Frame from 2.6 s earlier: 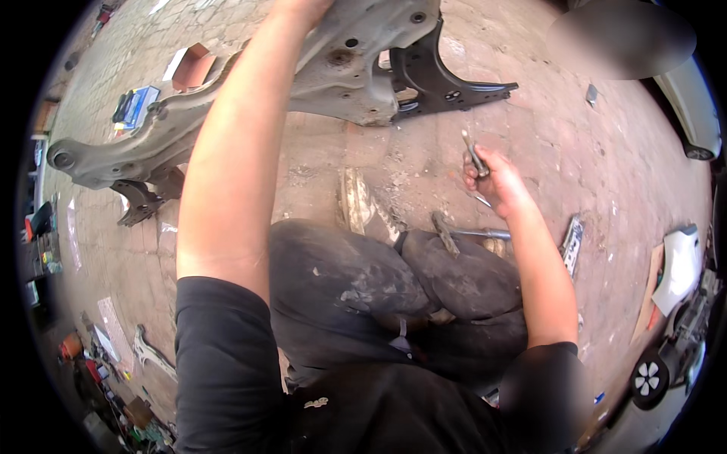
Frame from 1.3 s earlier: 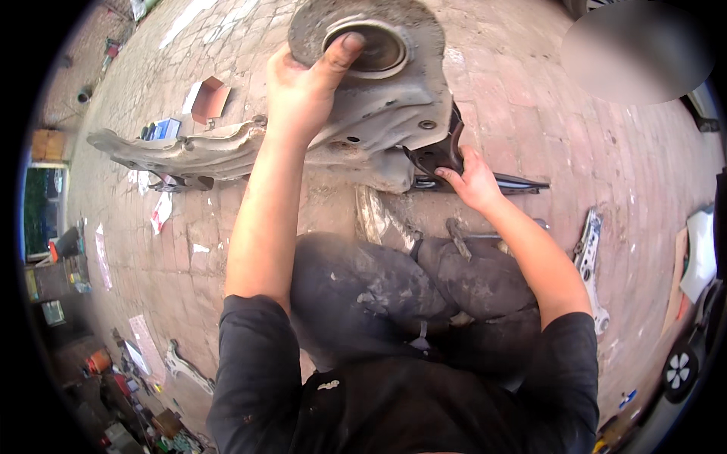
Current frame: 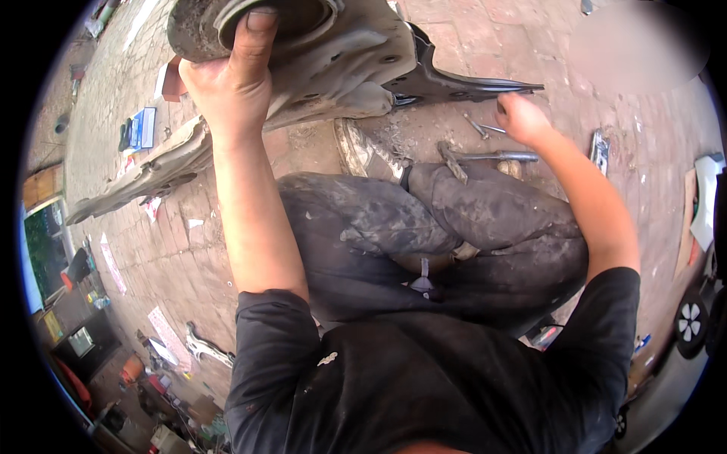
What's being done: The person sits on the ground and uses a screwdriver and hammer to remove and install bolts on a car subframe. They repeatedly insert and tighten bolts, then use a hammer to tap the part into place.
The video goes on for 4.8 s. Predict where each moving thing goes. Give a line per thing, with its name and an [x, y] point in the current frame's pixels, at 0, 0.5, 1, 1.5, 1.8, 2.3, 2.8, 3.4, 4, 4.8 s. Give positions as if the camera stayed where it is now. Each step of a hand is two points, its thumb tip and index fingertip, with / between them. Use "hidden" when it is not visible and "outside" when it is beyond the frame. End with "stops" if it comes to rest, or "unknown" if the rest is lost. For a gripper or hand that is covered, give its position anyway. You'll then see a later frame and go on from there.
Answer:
grey car subframe with black control arm: [301, 85] [276, 71] [274, 76] [271, 83] [272, 83] [285, 93] [318, 144] [321, 159] [328, 151] [327, 152]
long steel bolt: [476, 125] [475, 129] [482, 33] [379, 18] [377, 23] [377, 29] [398, 73] [413, 79] [406, 77] [390, 86]
left hand: [240, 18]/[228, 0] [264, 53]/[243, 28] [257, 80]/[245, 42] [228, 103]/[236, 63] [224, 97]/[237, 67] [239, 106]/[247, 77] [350, 185]/[329, 176] [371, 218]/[366, 197] [372, 216]/[362, 220] [369, 218]/[360, 218]
right hand: [495, 118]/[503, 108] [478, 142]/[484, 134] [471, 9]/[470, 27] outside/[353, 4] [341, 5]/[349, 7] [350, 0]/[352, 16] [370, 41]/[372, 58] [397, 48]/[392, 64] [397, 46]/[394, 59] [387, 72]/[391, 79]

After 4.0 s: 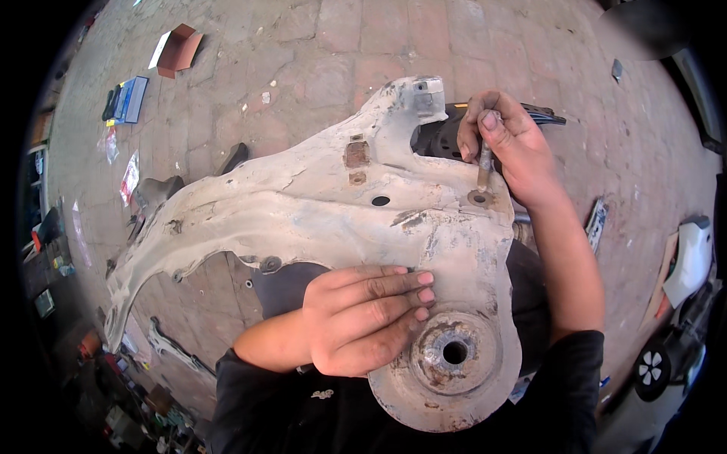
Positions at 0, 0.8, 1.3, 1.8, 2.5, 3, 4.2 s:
grey car subframe with black control arm: [375, 221] [373, 222] [374, 223] [377, 222] [387, 228] [384, 226] [387, 245]
long steel bolt: [486, 155] [480, 176] [488, 172] [493, 173] [578, 131] hidden [564, 280]
dark-handled screwdriver: [540, 201] [540, 201] [540, 201] [540, 201] [540, 201] [528, 189] [513, 40]
left hand: [418, 310]/[410, 317] [417, 315]/[409, 316] [419, 313]/[407, 316] [415, 316]/[408, 312] stops
right hand: [483, 112]/[466, 119] [478, 153]/[466, 149] [489, 150]/[488, 145] [493, 144]/[493, 144] [587, 104]/[568, 99] [537, 204]/[537, 193] [530, 312]/[523, 233]

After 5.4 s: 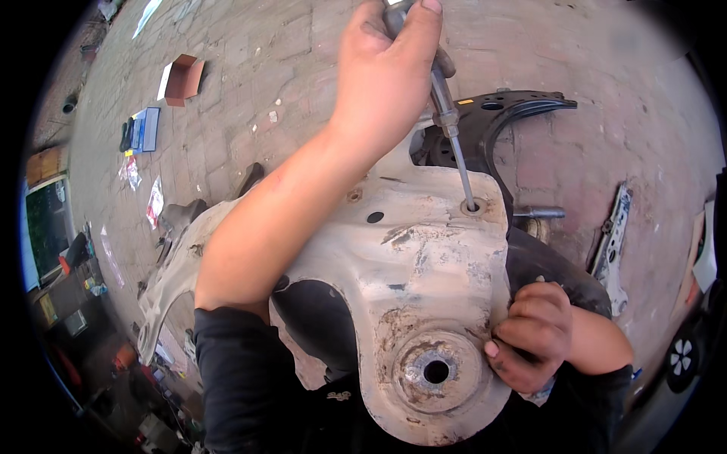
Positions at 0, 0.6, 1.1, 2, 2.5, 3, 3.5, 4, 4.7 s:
grey car subframe with black control arm: [381, 241] [375, 238] [376, 240] [378, 242] [378, 253] [395, 268] [412, 266] stops
dark-handled screwdriver: [444, 108] [467, 140] [466, 146] [467, 148] [462, 119] [475, 167] [474, 169] [473, 165] [471, 164]
left hand: [428, 0]/[419, 19] [493, 60]/[463, 63] [494, 60]/[462, 63] [493, 62]/[457, 66] [468, 22]/[451, 34] [450, 26]/[438, 61] [464, 59]/[453, 85] stops
right hand: [486, 341]/[486, 354] [480, 325]/[482, 343] [482, 323]/[484, 339] [486, 326]/[491, 340] [477, 326]/[485, 318] [466, 324]/[476, 326] [454, 337]/[467, 319] [450, 342]/[465, 314] [449, 345]/[464, 311]

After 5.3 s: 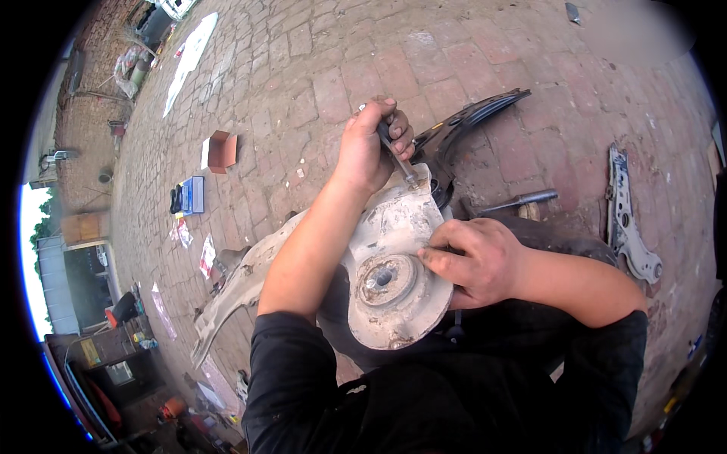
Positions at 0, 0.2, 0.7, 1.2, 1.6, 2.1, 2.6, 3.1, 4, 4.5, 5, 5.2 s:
grey car subframe with black control arm: [377, 227] [377, 227] [377, 227] [377, 228] [377, 228] [374, 237] [362, 234] [355, 236] [362, 255] stops
long steel bolt: hidden hidden hidden hidden hidden hidden hidden hidden [415, 148] [412, 156] [409, 164] [413, 162]
dark-handled screwdriver: [398, 157] [398, 157] [397, 157] [397, 156] [398, 156] [403, 158] [403, 153] [392, 128] [353, 189] [362, 182] stops

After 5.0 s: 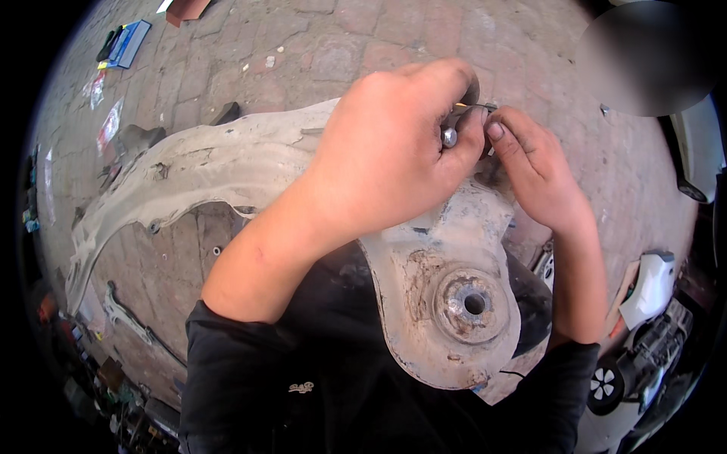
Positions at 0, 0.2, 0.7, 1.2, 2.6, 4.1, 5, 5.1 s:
long steel bolt: [492, 153] [496, 154] [498, 151] [500, 148] [500, 141] [486, 137] stops
left hand: [466, 118]/[466, 100] [467, 116]/[466, 99] [467, 115]/[465, 95] [468, 115]/[464, 95] [481, 136]/[477, 109] [503, 135]/[477, 127] [506, 137]/[493, 129] [506, 137]/[493, 129]
right hand: [492, 130]/[492, 140] [495, 127]/[492, 139] [485, 127]/[476, 134] [507, 138]/[490, 123] [482, 162]/[473, 155] [478, 148]/[472, 146] [479, 146]/[468, 145] [478, 149]/[465, 145]

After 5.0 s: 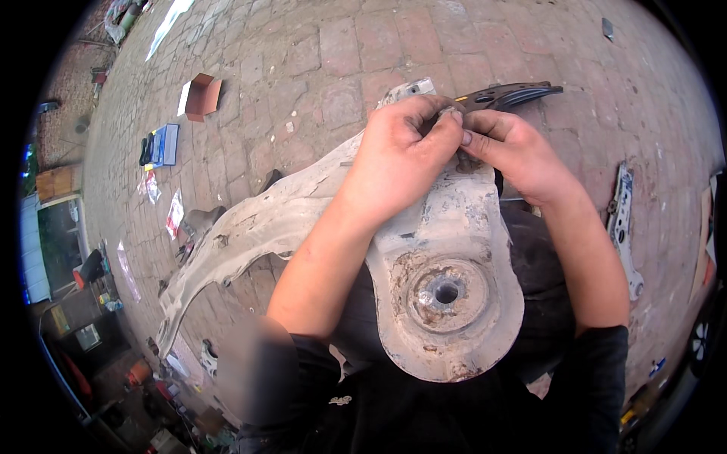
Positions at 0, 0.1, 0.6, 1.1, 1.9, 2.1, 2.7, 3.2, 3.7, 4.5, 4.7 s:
long steel bolt: [457, 123] [457, 122] [456, 123] [464, 120] [437, 110] [436, 110] [436, 109] [436, 110] [426, 105] [419, 108] [425, 109]
left hand: [467, 117]/[462, 114] [467, 118]/[462, 115] [470, 118]/[465, 111] [478, 124]/[454, 117] [444, 90]/[423, 93] [445, 90]/[423, 93] [446, 89]/[422, 93] [443, 90]/[423, 91] [431, 81]/[414, 85] [406, 82]/[398, 85] [414, 83]/[404, 86]
right hand: [452, 137]/[449, 140] [453, 140]/[446, 141] [452, 140]/[447, 139] [455, 139]/[456, 139] [485, 194]/[470, 164] [491, 194]/[481, 175] [486, 169]/[477, 170] [472, 153]/[471, 162] [501, 81]/[495, 81] [557, 199]/[550, 185] [545, 199]/[536, 192]

